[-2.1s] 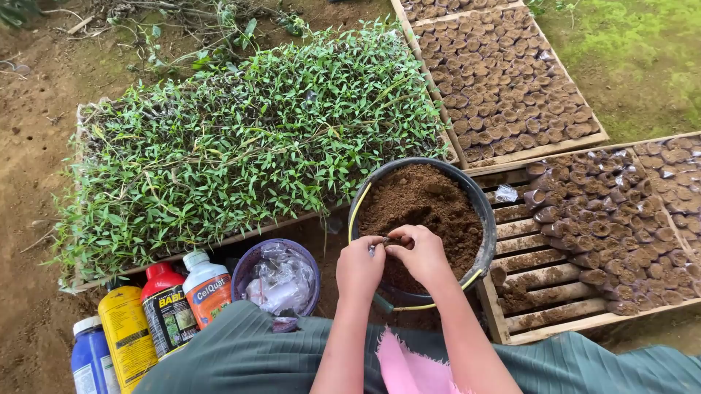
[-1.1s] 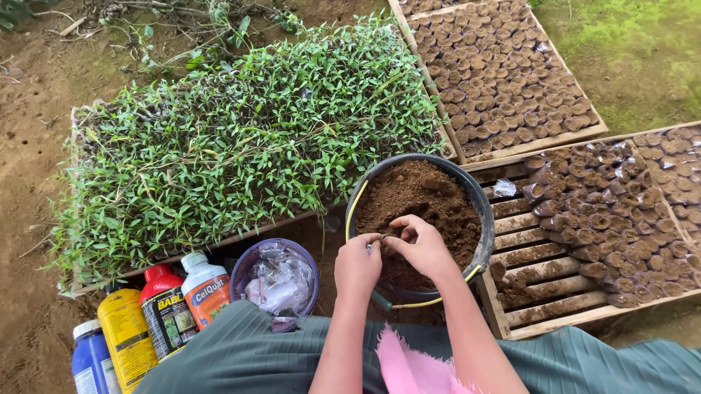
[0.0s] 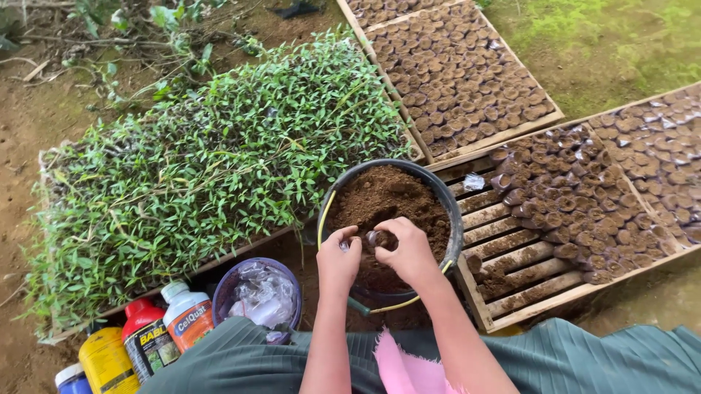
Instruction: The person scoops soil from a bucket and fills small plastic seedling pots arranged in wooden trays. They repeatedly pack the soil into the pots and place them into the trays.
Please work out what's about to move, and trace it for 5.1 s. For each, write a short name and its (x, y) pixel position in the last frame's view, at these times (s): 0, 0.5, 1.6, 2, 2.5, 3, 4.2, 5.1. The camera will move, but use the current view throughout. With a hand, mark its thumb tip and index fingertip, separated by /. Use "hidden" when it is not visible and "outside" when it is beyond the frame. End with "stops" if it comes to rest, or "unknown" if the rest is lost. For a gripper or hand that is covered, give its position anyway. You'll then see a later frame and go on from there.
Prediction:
small plastic seedling pot: (379, 239) (492, 236) (465, 244) stops
small plastic seedling pot: (345, 243) (376, 245) (370, 254) (371, 254) (365, 251) (383, 240) (360, 245) (357, 247)
left hand: (356, 241)/(356, 229) (390, 242)/(392, 229) (386, 249)/(389, 236) (386, 251)/(389, 236) (386, 243)/(382, 231) (357, 224)/(381, 224) (347, 248)/(354, 241) (356, 253)/(357, 240)
right hand: (376, 251)/(375, 230) (473, 248)/(480, 234) (465, 241)/(463, 235) (460, 243)/(460, 235) (484, 223)/(483, 222) (397, 247)/(394, 233) (374, 257)/(368, 250) (384, 239)/(372, 225)

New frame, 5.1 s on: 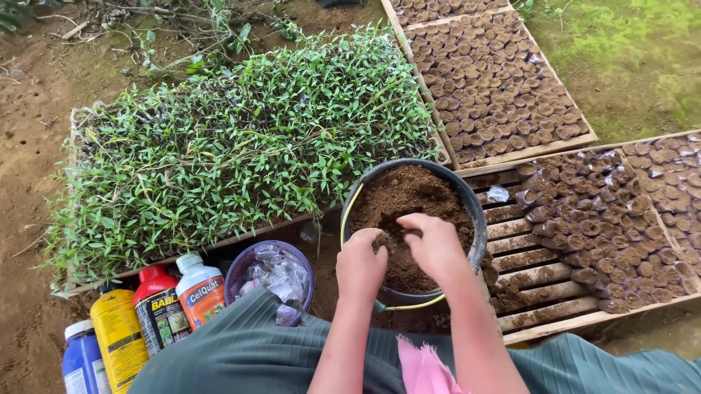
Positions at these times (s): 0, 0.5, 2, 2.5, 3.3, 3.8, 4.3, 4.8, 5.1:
right hand: (410, 238)/(398, 222) (402, 251)/(401, 235) (395, 245)/(396, 227) (401, 238)/(398, 227) (392, 245)/(392, 236) (406, 231)/(400, 226) (403, 253)/(399, 242) (396, 241)/(387, 226) (411, 237)/(402, 225)

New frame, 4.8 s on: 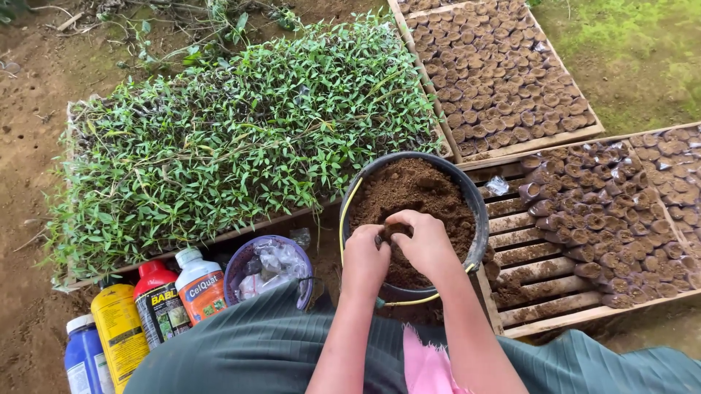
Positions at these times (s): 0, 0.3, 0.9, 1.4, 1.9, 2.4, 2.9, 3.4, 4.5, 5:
right hand: (395, 236)/(386, 221) (410, 232)/(402, 220) (401, 248)/(395, 239) (395, 236)/(388, 222) (389, 229)/(389, 218) (382, 237)/(384, 224) (382, 235)/(386, 225) (380, 235)/(383, 227) (382, 233)/(383, 227) (379, 238)/(381, 229)

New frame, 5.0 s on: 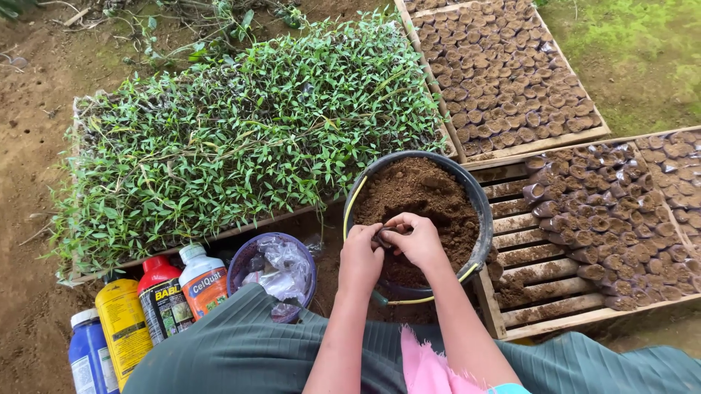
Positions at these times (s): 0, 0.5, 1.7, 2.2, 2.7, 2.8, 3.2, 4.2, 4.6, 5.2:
small plastic seedling pot: (380, 238) (387, 234) (396, 237) (396, 236) (395, 239) (398, 239) (400, 238) (394, 243) (396, 241) (400, 241)
left hand: (376, 249)/(381, 226) (380, 253)/(388, 219) (403, 251)/(399, 228) (406, 247)/(399, 227) (410, 247)/(403, 227) (411, 248)/(404, 226) (416, 249)/(404, 230) (415, 248)/(412, 225) stops
right hand: (382, 236)/(384, 227) (392, 234)/(395, 223) (412, 230)/(407, 220) (414, 232)/(411, 216) (403, 228)/(403, 215) (401, 227)/(401, 220) (413, 220)/(415, 204) (392, 238)/(394, 219) (394, 245)/(397, 218) (399, 236)/(400, 215)

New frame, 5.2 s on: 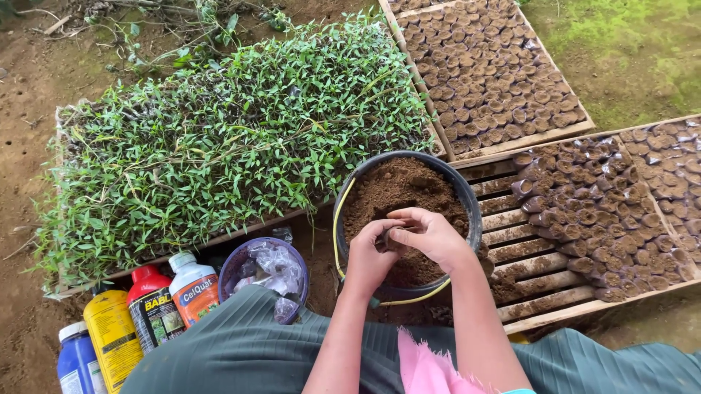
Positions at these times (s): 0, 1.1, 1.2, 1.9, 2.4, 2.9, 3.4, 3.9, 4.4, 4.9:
small plastic seedling pot: (389, 240) (434, 246) (461, 242) (497, 282) (487, 285) (491, 285) stops
left hand: (403, 243)/(402, 224) (452, 257)/(439, 225) (463, 263)/(449, 220) (443, 276)/(460, 268) (446, 275)/(459, 269) (445, 275)/(457, 271) (430, 269)/(446, 267) (358, 288)/(369, 275) (319, 284)/(320, 268) (322, 262)/(323, 240)
right hand: (389, 235)/(389, 214) (430, 243)/(430, 217) (455, 236)/(457, 219) (496, 275)/(499, 275) (482, 281)/(486, 279) (486, 279)/(491, 279) (500, 264)/(509, 264) (410, 215)/(411, 205) (322, 244)/(313, 243) (323, 221)/(315, 219)

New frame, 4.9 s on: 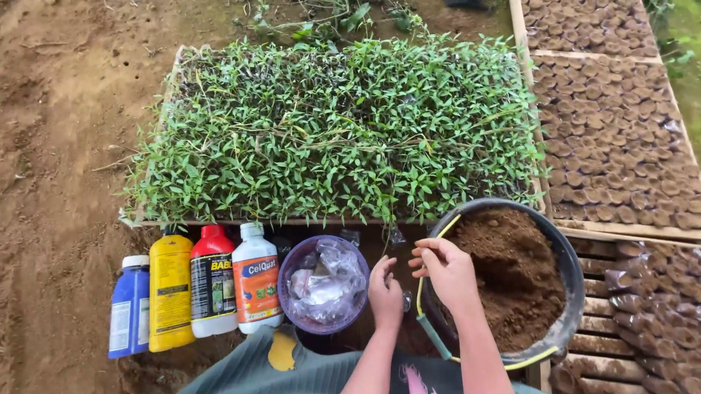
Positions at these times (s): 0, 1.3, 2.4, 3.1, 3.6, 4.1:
small plastic seedling pot: (395, 234) (430, 242) (479, 269) (480, 267) (481, 267) (475, 273)
left hand: (388, 283)/(396, 261) (426, 256)/(428, 252) (467, 277)/(474, 270) (473, 285)/(480, 268) stops
right hand: (425, 253)/(415, 246) (462, 268)/(460, 257) (474, 284)/(474, 272) (485, 289)/(477, 275) (494, 286)/(486, 262) (476, 290)/(470, 278)

